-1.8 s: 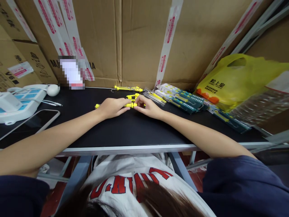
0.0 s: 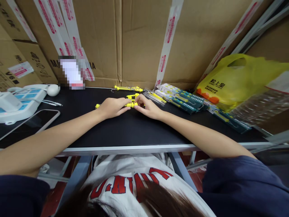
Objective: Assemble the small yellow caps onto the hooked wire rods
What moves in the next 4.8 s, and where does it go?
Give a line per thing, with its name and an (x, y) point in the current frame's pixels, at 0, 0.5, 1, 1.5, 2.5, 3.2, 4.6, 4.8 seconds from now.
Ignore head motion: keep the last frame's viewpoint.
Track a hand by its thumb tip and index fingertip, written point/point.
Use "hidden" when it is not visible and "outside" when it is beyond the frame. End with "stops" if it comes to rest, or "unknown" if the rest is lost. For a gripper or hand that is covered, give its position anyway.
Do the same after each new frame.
right hand: (134, 106)/(136, 104) (134, 106)/(136, 106) (135, 102)/(139, 109) (134, 104)/(137, 104) (134, 106)/(135, 106) (137, 106)/(137, 103) (133, 107)/(133, 102) (132, 109)/(132, 102)

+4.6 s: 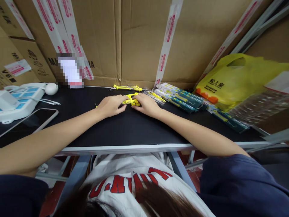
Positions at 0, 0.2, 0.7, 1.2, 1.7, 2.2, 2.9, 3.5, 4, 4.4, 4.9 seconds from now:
bent wire trigger hook: hidden hidden hidden (129, 107) (130, 107) (131, 109) (133, 108) (134, 109) stops
left hand: (125, 105)/(127, 100) (125, 106)/(128, 101) (128, 107)/(130, 98) (127, 103)/(130, 95) (126, 103)/(129, 96) (126, 105)/(129, 99) (128, 103)/(130, 97) (129, 105)/(129, 101) stops
right hand: (133, 106)/(133, 101) (132, 108)/(132, 101) (129, 104)/(134, 103) (127, 105)/(129, 107) (130, 110)/(132, 111) (131, 112)/(132, 113) (131, 103)/(134, 105) (131, 103)/(135, 109) (133, 102)/(134, 105) (133, 102)/(135, 104) (129, 99)/(134, 103)

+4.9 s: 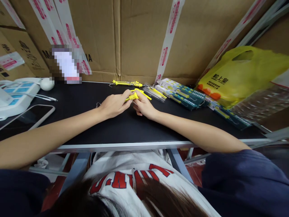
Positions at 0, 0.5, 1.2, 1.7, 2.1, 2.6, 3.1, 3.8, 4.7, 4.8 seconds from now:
yellow spring-loaded hook rod: (117, 101) (117, 102) (117, 100) (118, 101) (118, 100) (116, 100) (112, 99) (112, 100) (111, 103) (112, 102)
yellow plastic sleeve cap: (133, 96) (133, 97) (133, 96) (133, 96) (133, 95) (131, 95) (127, 94) (128, 94) (131, 99) (131, 99)
left hand: (130, 101)/(129, 96) (130, 101)/(129, 97) (129, 101)/(128, 97) (130, 100)/(130, 93) (130, 100)/(131, 93) (128, 100)/(129, 92) (125, 99)/(124, 93) (125, 99)/(124, 92) (126, 103)/(128, 97) (126, 103)/(127, 97)
right hand: (129, 95)/(133, 99) (128, 95)/(133, 99) (131, 95)/(133, 100) (131, 95)/(130, 98) (130, 95)/(132, 99) (128, 97)/(131, 100) (134, 101)/(133, 103) (135, 105)/(134, 105) (132, 99)/(127, 92) (137, 99)/(129, 93)

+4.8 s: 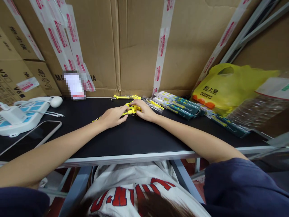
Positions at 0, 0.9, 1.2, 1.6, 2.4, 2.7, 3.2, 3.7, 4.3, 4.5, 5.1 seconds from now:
yellow spring-loaded hook rod: (113, 116) (113, 114) (113, 115) (110, 117) (107, 119) stops
left hand: (126, 116)/(128, 110) (126, 114)/(128, 110) (126, 114)/(128, 110) (126, 115)/(126, 113) (136, 130)/(129, 129) (136, 129)/(129, 128) (136, 129)/(129, 127) (136, 129)/(129, 127) (129, 115)/(128, 114) (128, 115)/(128, 115) (127, 115)/(127, 115)
right hand: (136, 112)/(129, 106) (133, 112)/(131, 109) (134, 110)/(132, 108) (135, 111)/(133, 111) (134, 107)/(133, 108) (133, 107)/(133, 108) (131, 108)/(133, 109) (132, 108)/(133, 108) (130, 110)/(132, 110) stops

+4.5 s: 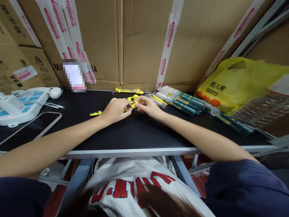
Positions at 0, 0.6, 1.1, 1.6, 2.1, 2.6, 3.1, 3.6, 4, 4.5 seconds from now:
yellow spring-loaded hook rod: (108, 112) (108, 112) (108, 112) (108, 112) (108, 112) (109, 112) (112, 112) (121, 109) (125, 106) (127, 103)
yellow plastic sleeve cap: (134, 105) (133, 105) (141, 107) stops
left hand: (130, 109)/(130, 109) (129, 109)/(128, 109) (127, 108)/(127, 108) (128, 108)/(127, 109) (129, 108)/(129, 109) (129, 109)/(128, 105) (124, 112)/(123, 110) (130, 109)/(129, 106) (128, 106)/(127, 106) (129, 105)/(127, 106)
right hand: (133, 105)/(135, 104) (132, 107)/(136, 104) (138, 99)/(139, 99) (147, 104)/(146, 101) (139, 105)/(138, 101) (137, 107)/(138, 106) (138, 107)/(136, 106) (135, 108)/(135, 105) (137, 104)/(137, 101) (139, 101)/(139, 98)

